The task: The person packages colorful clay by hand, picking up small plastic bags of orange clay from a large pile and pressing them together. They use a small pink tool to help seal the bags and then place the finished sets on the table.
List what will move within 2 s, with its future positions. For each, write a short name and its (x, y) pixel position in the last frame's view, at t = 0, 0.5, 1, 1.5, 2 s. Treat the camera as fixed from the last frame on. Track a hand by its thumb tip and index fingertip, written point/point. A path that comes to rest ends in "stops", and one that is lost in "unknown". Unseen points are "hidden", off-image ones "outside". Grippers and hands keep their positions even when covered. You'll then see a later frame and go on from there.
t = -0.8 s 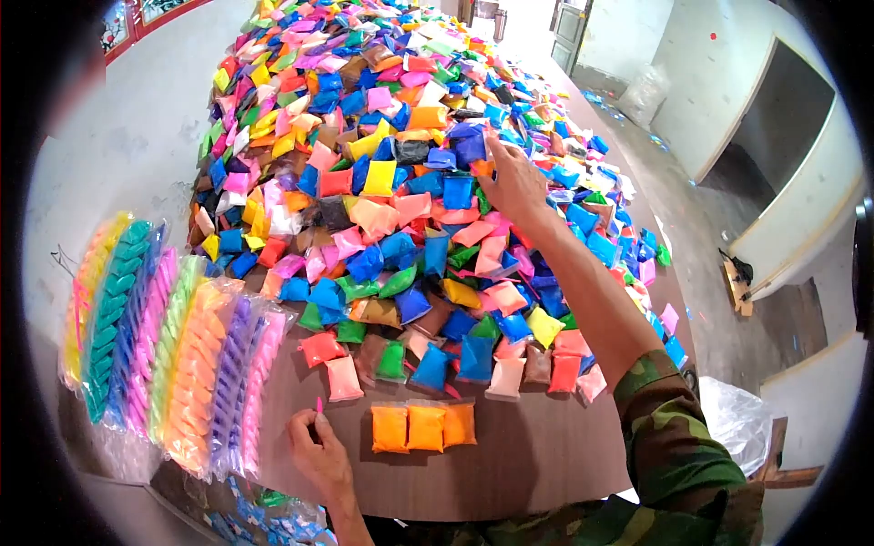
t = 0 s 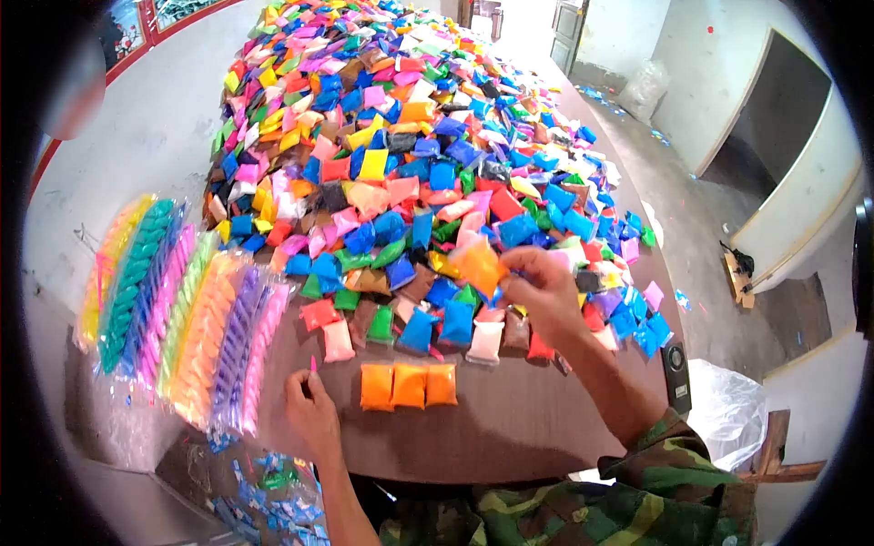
small bag of orange clay: (478, 266) (453, 435) (457, 453) stops
small pink tool: (313, 366) (435, 462) (446, 476) (447, 471) (446, 468)
left hand: (310, 378)/(306, 377) (447, 454)/(435, 450) (461, 469)/(451, 465) stops
right hand: (504, 282)/(499, 265) (476, 443)/(472, 430) (469, 467)/(456, 454) (473, 459)/(458, 451) (475, 459)/(460, 451)

